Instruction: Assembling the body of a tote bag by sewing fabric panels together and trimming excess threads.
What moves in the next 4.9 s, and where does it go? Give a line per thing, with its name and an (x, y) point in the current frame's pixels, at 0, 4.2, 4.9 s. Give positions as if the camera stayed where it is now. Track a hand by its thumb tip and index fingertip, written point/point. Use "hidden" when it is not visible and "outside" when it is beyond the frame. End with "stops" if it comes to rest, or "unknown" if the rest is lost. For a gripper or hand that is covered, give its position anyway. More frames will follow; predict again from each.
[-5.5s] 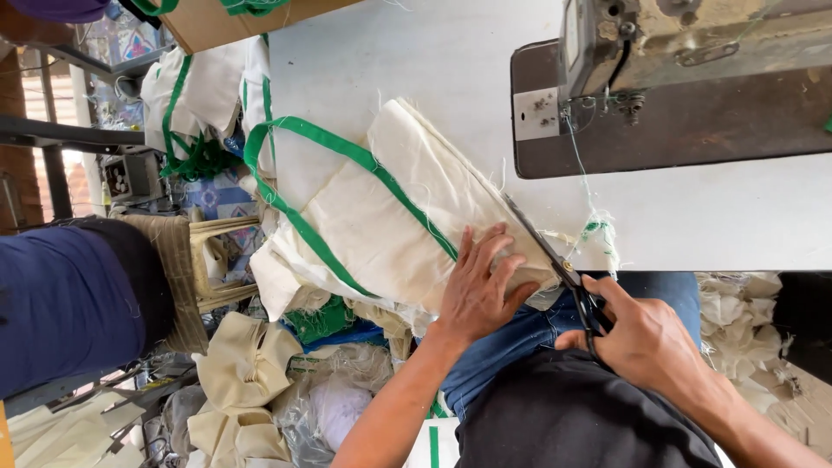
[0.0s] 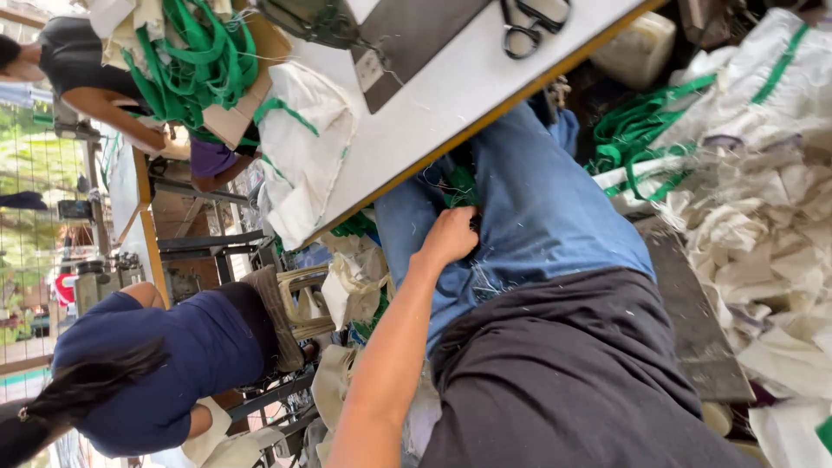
cream fabric panel: hidden (225, 173) (283, 143)
off-white fabric piece: hidden (328, 297) (267, 268)
left hand: (469, 232)/(478, 233) (296, 288)/(310, 290) (284, 213)/(272, 213)
right hand: (786, 334)/(785, 336) (158, 92)/(167, 89) (317, 156)/(305, 143)

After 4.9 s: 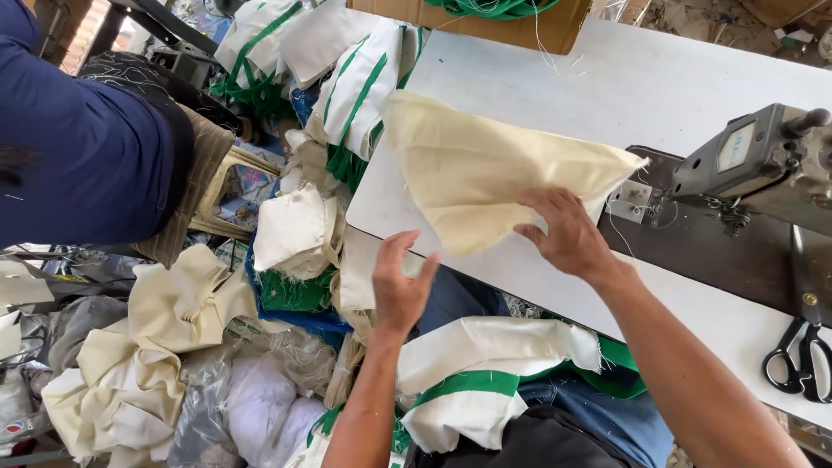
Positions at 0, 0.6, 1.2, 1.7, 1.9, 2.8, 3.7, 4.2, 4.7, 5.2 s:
cream fabric panel: (487, 169) (466, 182) (433, 236) (406, 245) (414, 246) (449, 315) (497, 252) (494, 239) (516, 245) (509, 239)
left hand: (438, 254)/(419, 233) (444, 231)/(442, 231) (354, 166)/(322, 161) (418, 175)/(405, 162) (497, 233)/(498, 224) (284, 261)/(285, 254) (498, 211)/(487, 168) (422, 188)/(409, 190) (462, 183)/(446, 181) (419, 190)/(392, 182)
right hand: (514, 228)/(513, 201) (503, 224)/(510, 222) (578, 221)/(576, 226) (534, 277)/(523, 251) (493, 257)/(472, 236) (558, 304)/(575, 289) (514, 232)/(518, 187) (515, 224)/(519, 177) (527, 221)/(520, 179) (561, 216)/(520, 177)

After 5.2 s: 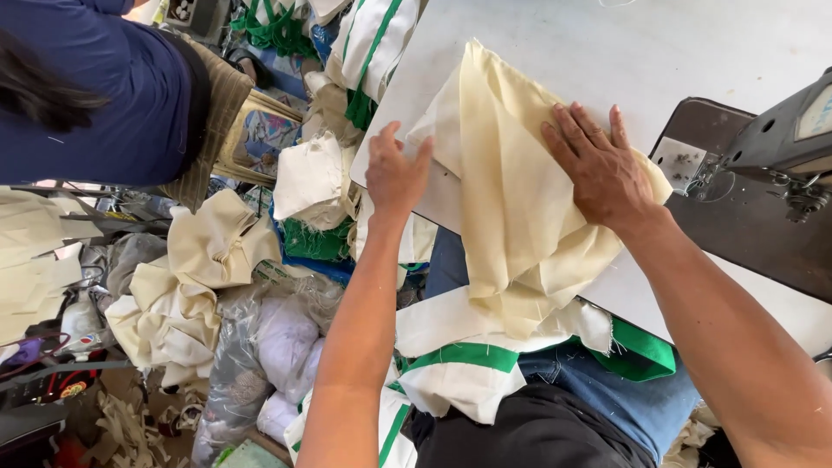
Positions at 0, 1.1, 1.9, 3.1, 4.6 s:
white bag panel with green handle: (465, 358) (465, 358) (465, 358) (465, 358) (405, 451)
cream fabric panel: (526, 202) (512, 195) (514, 182) (497, 173) (501, 376)
left hand: (429, 141)/(401, 131) (445, 146)/(418, 152) (518, 141)/(489, 87) (581, 160)/(559, 101) (301, 430)/(299, 398)
right hand: (590, 177)/(545, 130) (534, 184)/(540, 133) (525, 180)/(566, 115) (618, 324)/(649, 300) outside

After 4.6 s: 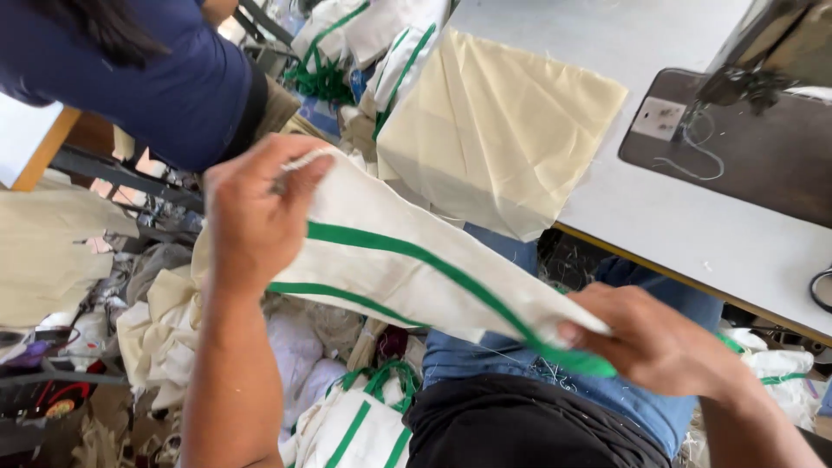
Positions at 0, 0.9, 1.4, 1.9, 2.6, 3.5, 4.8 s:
white bag panel with green handle: (410, 266) (486, 157) (480, 159) (542, 238) (541, 254) (550, 242) (563, 238)
cream fabric panel: (494, 130) (494, 130) outside outside (624, 34) (637, 7) outside
left hand: (330, 157)/(329, 152) (626, 77)/(603, 85) (600, 81)/(592, 74) (692, 168)/(674, 167) (698, 203)/(673, 205) (714, 177)/(699, 179) (737, 188)/(755, 175)
right hand: (559, 328)/(564, 333) (521, 227)/(505, 236) (519, 222)/(541, 247) (773, 264)/(803, 246) (691, 153)/(703, 143) (718, 190)/(731, 170) (739, 206)/(740, 198)

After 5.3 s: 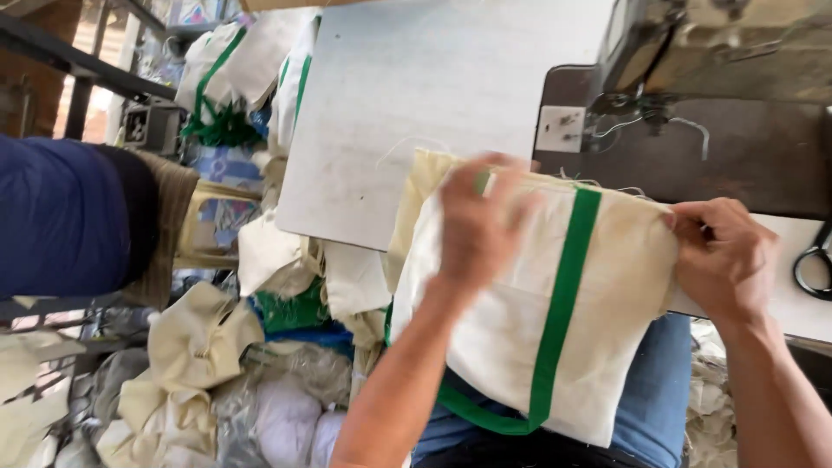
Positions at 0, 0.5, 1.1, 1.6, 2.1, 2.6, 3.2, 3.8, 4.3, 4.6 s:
white bag panel with green handle: (526, 299) (528, 294) (520, 286) (519, 288) (516, 281) (525, 292) (513, 291) (550, 341) outside (533, 294)
cream fabric panel: (419, 189) (434, 167) (442, 164) (446, 163) (506, 172) (443, 164) (511, 172) (534, 234) outside (559, 147)
left hand: (538, 198)/(526, 169) (449, 172)/(427, 208) (429, 196)/(429, 179) (443, 177)/(427, 176) (436, 174)/(424, 149) (429, 175)/(421, 157) (428, 162)/(421, 166) (132, 272)/(159, 218) unknown

